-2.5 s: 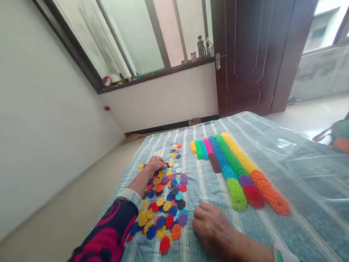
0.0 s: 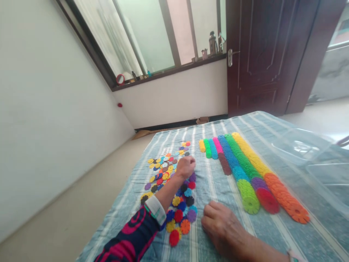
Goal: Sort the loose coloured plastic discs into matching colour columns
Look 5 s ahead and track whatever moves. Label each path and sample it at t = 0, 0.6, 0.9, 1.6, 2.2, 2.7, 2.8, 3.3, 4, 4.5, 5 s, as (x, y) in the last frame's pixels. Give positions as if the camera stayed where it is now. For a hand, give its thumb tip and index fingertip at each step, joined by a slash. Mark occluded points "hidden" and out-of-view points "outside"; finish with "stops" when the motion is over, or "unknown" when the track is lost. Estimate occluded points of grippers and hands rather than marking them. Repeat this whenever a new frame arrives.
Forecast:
brown plastic disc: hidden (175, 161) (177, 158) (228, 170) stops
left hand: (194, 164)/(196, 166) (176, 162)/(173, 164) (177, 158)/(175, 161) (226, 171)/(224, 173) (225, 172)/(223, 174) (224, 173)/(222, 176) (220, 174)/(218, 177) (167, 172)/(168, 177) (159, 166)/(163, 163) (159, 168)/(161, 165) (160, 168)/(156, 167)
right hand: (205, 221)/(208, 234) (205, 222)/(208, 233) (205, 222)/(207, 231) (202, 224)/(206, 226) (202, 223)/(206, 227) (204, 223)/(206, 229) (204, 221)/(207, 230) (206, 222)/(210, 235) (207, 221)/(210, 236) (206, 222)/(210, 235) (205, 222)/(209, 230)

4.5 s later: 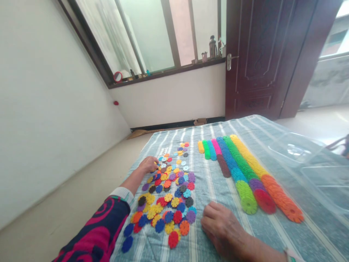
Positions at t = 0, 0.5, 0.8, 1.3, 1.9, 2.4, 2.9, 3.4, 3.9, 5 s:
light blue plastic disc: hidden (157, 164) (156, 160) (209, 160) (214, 156) (215, 156) (215, 156) (214, 159) stops
left hand: (157, 168)/(159, 166) (158, 168)/(154, 168) (156, 163)/(152, 165) (207, 159)/(207, 160) (211, 155)/(213, 154) (211, 159)/(211, 159) (211, 159)/(212, 159) (192, 160)/(193, 161) (147, 164)/(149, 165) (157, 164)/(158, 160)
right hand: (206, 223)/(209, 236) (205, 223)/(208, 231) (204, 222)/(207, 230) (203, 225)/(207, 230) (202, 226)/(205, 228) (202, 225)/(205, 229) (202, 226)/(205, 229) (205, 221)/(208, 235) (207, 221)/(209, 237) (205, 222)/(208, 234)

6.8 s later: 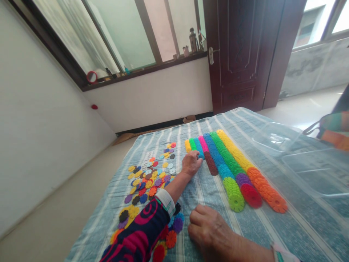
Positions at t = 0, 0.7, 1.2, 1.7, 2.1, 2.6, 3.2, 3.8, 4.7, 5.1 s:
light blue plastic disc: hidden hidden hidden hidden hidden hidden hidden hidden (137, 177) (177, 166)
left hand: (200, 160)/(201, 157) (203, 160)/(204, 159) (203, 159)/(204, 157) (203, 159)/(204, 156) (201, 158)/(202, 156) (191, 161)/(193, 161) (144, 169)/(149, 169) (144, 178)/(146, 176) (145, 172)/(139, 175) (179, 162)/(177, 162)
right hand: (191, 235)/(195, 240) (193, 231)/(197, 245) (192, 233)/(196, 242) (194, 233)/(196, 241) (193, 232)/(196, 241) (193, 231)/(196, 242) (194, 233)/(198, 248) (194, 233)/(198, 249) (194, 233)/(198, 245) (193, 231)/(196, 242)

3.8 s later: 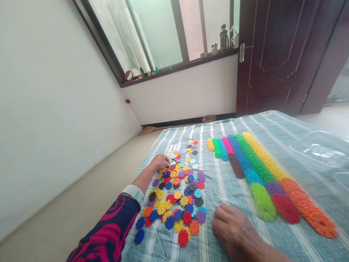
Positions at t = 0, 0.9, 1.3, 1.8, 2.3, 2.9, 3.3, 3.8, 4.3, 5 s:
light blue plastic disc: hidden (163, 163) (200, 159) (226, 156) (225, 157) (224, 156) (226, 160) stops
left hand: (167, 166)/(169, 164) (170, 160)/(164, 161) (202, 156)/(200, 156) (222, 155)/(226, 155) (220, 156)/(222, 156) (222, 159)/(223, 158) (207, 166)/(208, 167) (155, 175)/(157, 177) (155, 173)/(157, 174) (156, 173)/(158, 174)
right hand: (217, 223)/(221, 239) (215, 223)/(219, 235) (214, 222)/(218, 232) (214, 225)/(217, 230) (215, 224)/(218, 231) (215, 223)/(217, 231) (216, 223)/(221, 238) (217, 226)/(222, 239) (205, 198)/(204, 204) (206, 215)/(203, 215)

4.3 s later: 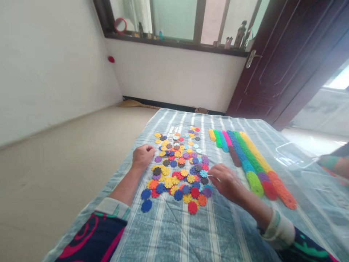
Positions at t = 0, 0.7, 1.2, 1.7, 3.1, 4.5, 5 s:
light blue plastic disc: (208, 188) (205, 190) (226, 151) (226, 148) (223, 150) hidden hidden
light blue plastic disc: hidden hidden hidden hidden hidden (212, 147) (225, 149)
right hand: (212, 177)/(210, 182) (209, 191)/(208, 191) (228, 150)/(226, 153) (227, 145)/(225, 148) (168, 181)/(170, 176) (212, 144)/(211, 147) (227, 146)/(227, 151)

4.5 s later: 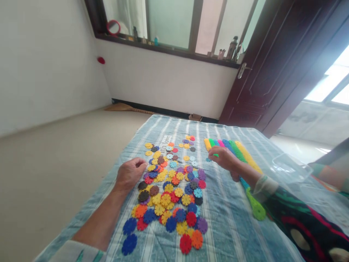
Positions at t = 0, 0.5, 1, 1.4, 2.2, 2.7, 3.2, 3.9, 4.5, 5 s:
light blue plastic disc: (209, 159) (223, 160) (222, 160) (222, 160) (222, 159) (223, 159) (223, 159) (223, 161) (224, 162) hidden
light blue plastic disc: (198, 193) (198, 193) (198, 193) (198, 193) (198, 193) (198, 193) (198, 193) (198, 193) (198, 192) (217, 163)
right hand: (209, 156)/(208, 160) (224, 158)/(224, 163) (223, 163)/(219, 159) (223, 163)/(218, 160) (222, 162)/(218, 158) (223, 162)/(220, 159) (223, 162)/(223, 162) (219, 164)/(216, 161) (195, 200)/(199, 196) (218, 162)/(217, 165)

